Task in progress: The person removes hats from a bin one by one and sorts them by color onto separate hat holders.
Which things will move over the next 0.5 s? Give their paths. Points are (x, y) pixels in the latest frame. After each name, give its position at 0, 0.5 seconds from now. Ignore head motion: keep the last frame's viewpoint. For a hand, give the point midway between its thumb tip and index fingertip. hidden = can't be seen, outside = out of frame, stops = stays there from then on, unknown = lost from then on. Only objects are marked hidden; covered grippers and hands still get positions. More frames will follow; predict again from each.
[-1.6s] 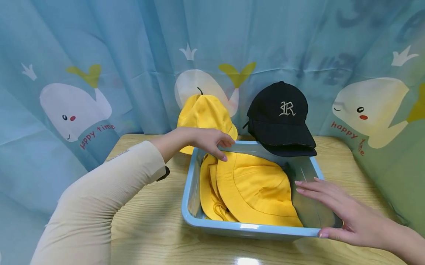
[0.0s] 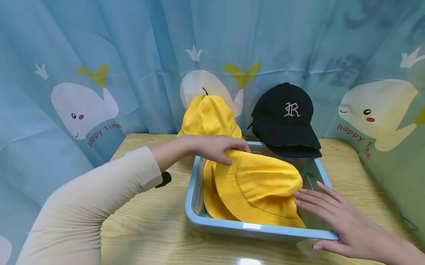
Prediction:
yellow bucket hat: (258, 186) (255, 177)
left hand: (240, 160) (238, 149)

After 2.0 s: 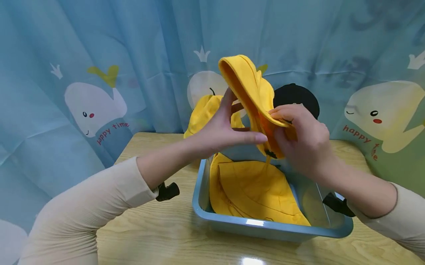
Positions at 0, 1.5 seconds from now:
left hand: (257, 101) (192, 102)
right hand: (276, 119) (295, 71)

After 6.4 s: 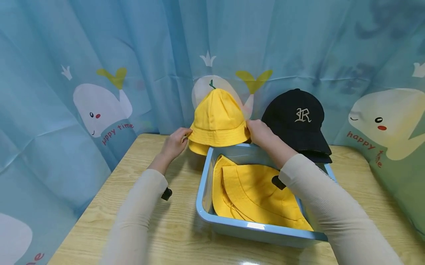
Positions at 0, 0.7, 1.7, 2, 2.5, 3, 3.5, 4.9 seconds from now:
yellow bucket hat: (259, 196) (259, 196) (259, 196) (259, 196) (262, 196) (259, 193) (253, 181) (260, 167)
left hand: (189, 134) (206, 132) (241, 169) (239, 169) (240, 179) (241, 171) (237, 151) (255, 138)
right hand: (250, 131) (243, 147) (286, 217) (300, 232) (306, 231) (306, 231) (312, 226) (273, 164)

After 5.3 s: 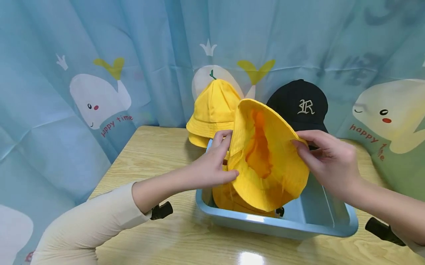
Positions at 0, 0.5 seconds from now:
yellow bucket hat: (267, 155) (278, 131)
left hand: (240, 149) (223, 138)
right hand: (294, 141) (330, 103)

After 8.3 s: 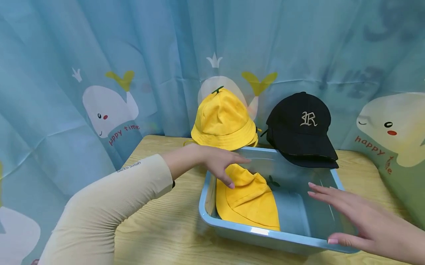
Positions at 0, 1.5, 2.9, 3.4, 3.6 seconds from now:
yellow bucket hat: (247, 199) (252, 203) (259, 166) (251, 131) (249, 123)

